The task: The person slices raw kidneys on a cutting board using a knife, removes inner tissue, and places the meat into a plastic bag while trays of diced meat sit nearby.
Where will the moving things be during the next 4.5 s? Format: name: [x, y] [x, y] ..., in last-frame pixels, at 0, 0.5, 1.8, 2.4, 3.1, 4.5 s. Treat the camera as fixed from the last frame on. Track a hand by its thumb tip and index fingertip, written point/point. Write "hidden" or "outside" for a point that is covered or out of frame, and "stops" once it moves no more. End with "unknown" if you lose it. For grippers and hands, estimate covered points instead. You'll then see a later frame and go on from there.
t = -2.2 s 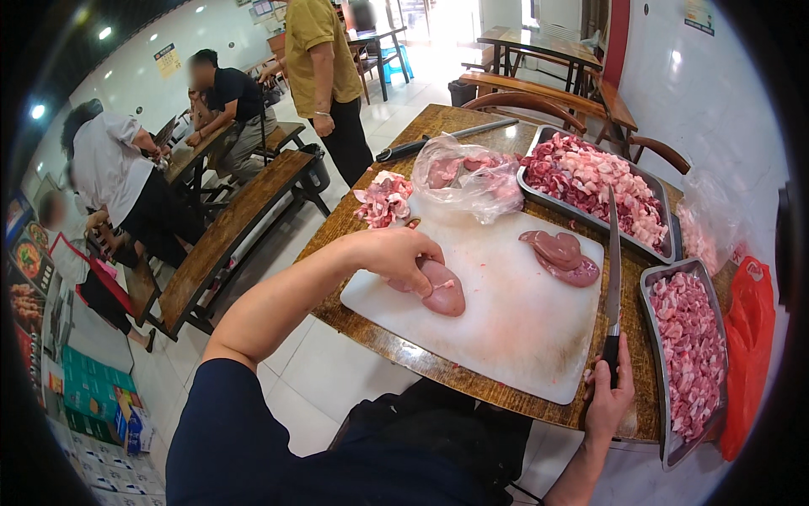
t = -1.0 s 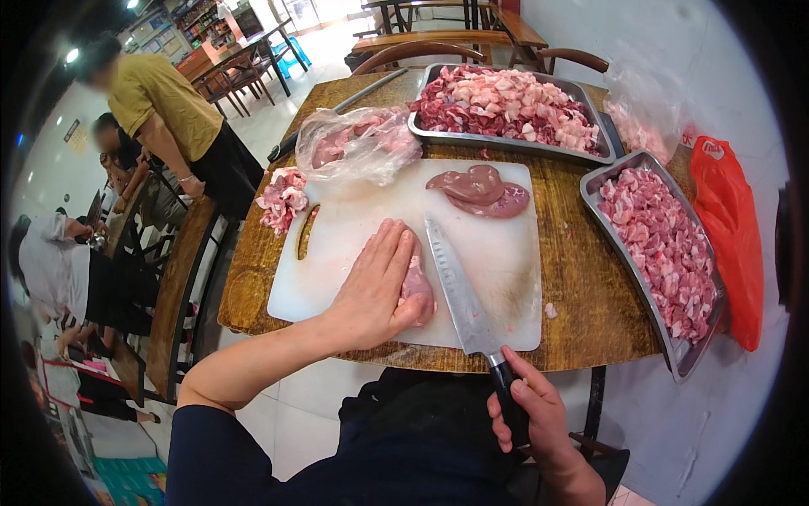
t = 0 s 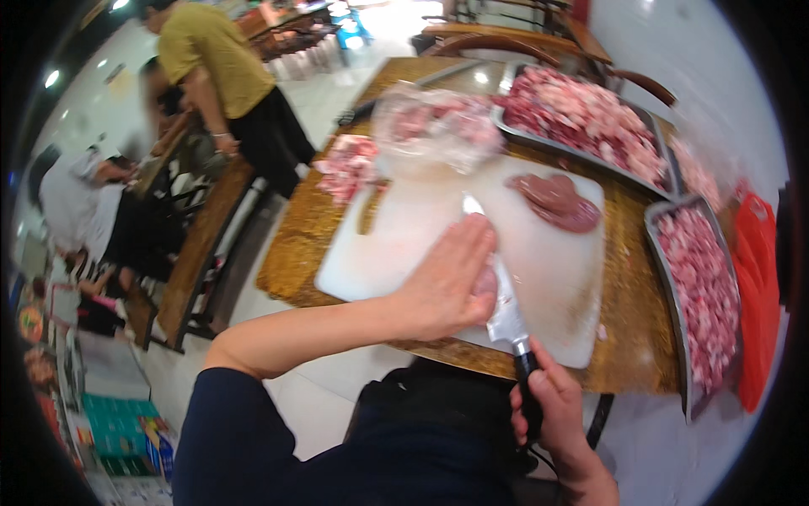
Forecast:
chef's knife with black handle: [508, 316] [514, 332] [607, 315] [589, 325] [595, 337] [547, 315]
raw kidney half: [483, 281] [502, 275] [494, 267] [483, 271] [515, 289] hidden
left hand: [484, 295]/[486, 235] [503, 295]/[504, 235] [458, 205]/[444, 197] [466, 305]/[494, 302] [511, 256]/[506, 236] unknown
right hand: [535, 376]/[532, 341] [543, 383]/[533, 367] [623, 418]/[621, 379] [595, 412]/[607, 370] [587, 430]/[608, 384] [562, 388]/[565, 350]

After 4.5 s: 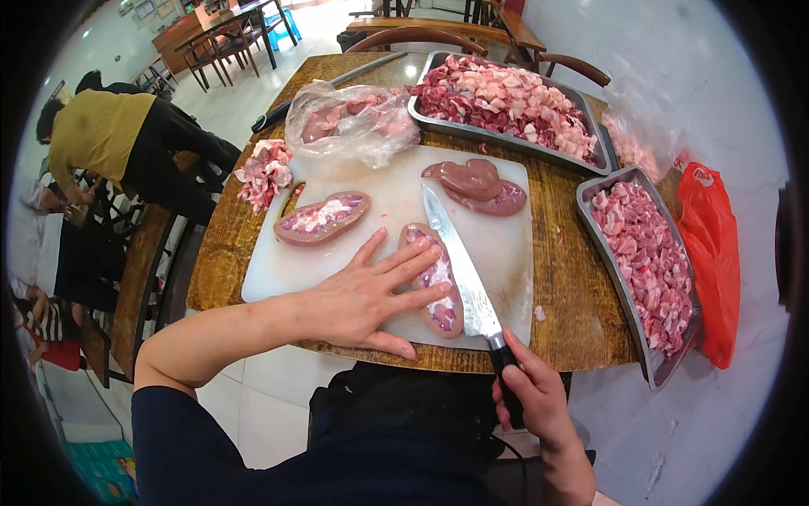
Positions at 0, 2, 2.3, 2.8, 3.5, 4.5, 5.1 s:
chef's knife with black handle: [477, 301] [442, 339] [418, 380] [414, 372] [530, 333] [481, 317] [479, 354]
raw kidney half: hidden [423, 277] [428, 281] [428, 278] [460, 258] stops
white inner kidney tissue: hidden [419, 281] [421, 279] [310, 186] hidden hidden hidden
right hand: [506, 373]/[503, 333] [476, 399]/[473, 360] [462, 438]/[456, 398] [471, 446]/[469, 403] [532, 414]/[539, 374] [511, 395]/[512, 356] [516, 420]/[511, 384]

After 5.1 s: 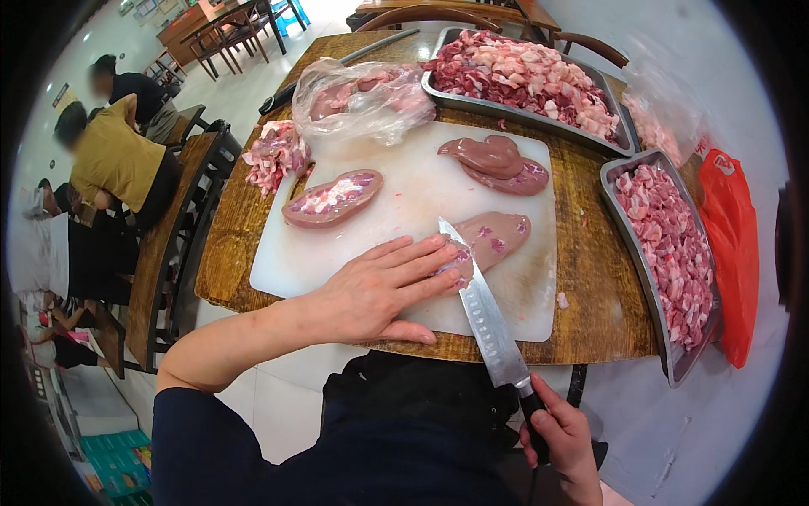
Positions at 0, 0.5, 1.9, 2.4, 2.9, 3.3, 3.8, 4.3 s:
chef's knife with black handle: [497, 342] [483, 345] [594, 223] [594, 221] [596, 223] [601, 217] [550, 179] [560, 176]
raw kidney half: [478, 247] [474, 250] [481, 247] [486, 240] [482, 242] [481, 251] [498, 257] [489, 259]
thin pink kidney membrane: hidden hidden hidden hidden hidden [489, 222] [465, 244] [292, 162]
left hand: [428, 344]/[456, 272] [426, 353]/[454, 276] [463, 253]/[448, 248] [468, 273]/[466, 267] [454, 284]/[454, 276] [470, 256]/[460, 249] [451, 237]/[461, 226] [285, 145]/[290, 138]
right hand: [534, 413]/[530, 374] [524, 416]/[519, 378] [602, 306]/[613, 265] [600, 310]/[611, 266] [602, 309]/[613, 266] [585, 313]/[602, 264] [511, 277]/[537, 258] [523, 274]/[546, 260]

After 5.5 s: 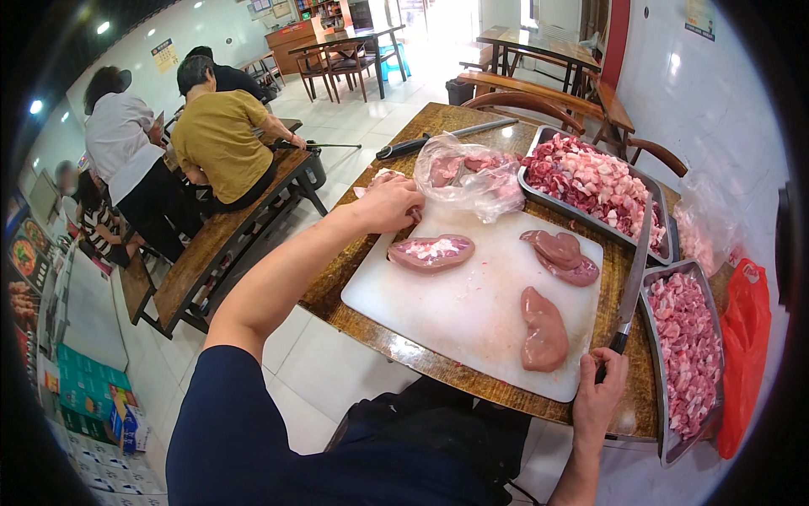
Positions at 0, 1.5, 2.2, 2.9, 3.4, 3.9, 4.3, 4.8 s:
chef's knife with black handle: [631, 293] [636, 300] [642, 289] [547, 356] [551, 355] [548, 334] [546, 344] [540, 354]
raw kidney half: [431, 252] [431, 252] [492, 274] [509, 309] stops
left hand: [408, 218]/[415, 212] [498, 238]/[492, 228] [501, 266]/[500, 250] [497, 359]/[515, 328] [489, 379]/[521, 330] [486, 386]/[520, 333] unknown
right hand: [587, 358]/[597, 356] [588, 358]/[598, 352] [600, 367]/[614, 343] [550, 434]/[567, 394] [559, 431]/[574, 392] [568, 401]/[575, 364] [566, 414]/[573, 377] [557, 423]/[564, 386]

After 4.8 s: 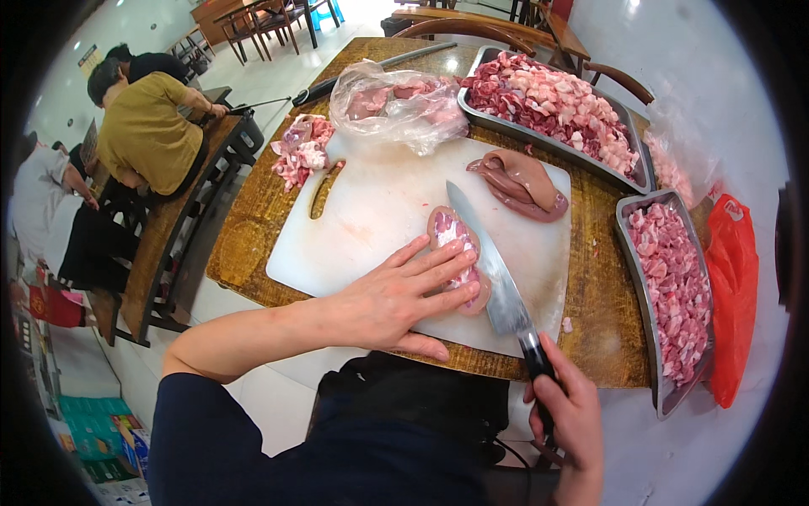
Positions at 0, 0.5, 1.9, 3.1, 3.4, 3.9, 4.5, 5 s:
chef's knife with black handle: [508, 306] [500, 318] [444, 371] [540, 344] [546, 347] [551, 335] [508, 336] [500, 296]
raw kidney half: [460, 259] [458, 260] [455, 263] [462, 281] [486, 250] [493, 225] [457, 236] [455, 233]
right hand: [538, 387]/[542, 341] [529, 395]/[533, 350] [475, 438]/[477, 393] [544, 433]/[553, 392] [549, 432]/[558, 391] [550, 427]/[565, 383] [543, 427]/[550, 377] [546, 371]/[543, 328]

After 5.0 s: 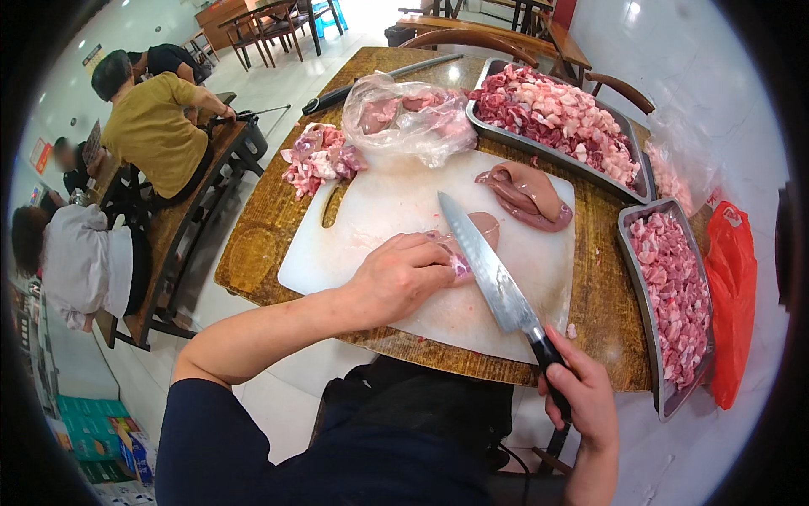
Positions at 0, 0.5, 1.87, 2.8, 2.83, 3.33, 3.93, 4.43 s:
chef's knife with black handle: [508, 304] [498, 317] [547, 336] [524, 334] [524, 334] [530, 332] [498, 344] [485, 345]
raw kidney half: [468, 243] [465, 245] [486, 255] stops
small pink kidney slice: hidden [450, 265] [418, 261] [435, 278] [435, 278] [423, 269] [462, 298] [450, 304]
left hand: [441, 284]/[450, 278] [442, 284]/[450, 278] [418, 222]/[429, 214] [428, 283]/[426, 280] [428, 283]/[427, 278] [416, 255]/[414, 255] [463, 284]/[454, 275] [446, 291]/[442, 284]
right hand: [552, 376]/[549, 334] [541, 394]/[539, 352] [561, 430]/[576, 383] [545, 428]/[559, 380] [545, 428]/[559, 380] [548, 427]/[560, 382] [514, 432]/[525, 387] [514, 428]/[516, 386]

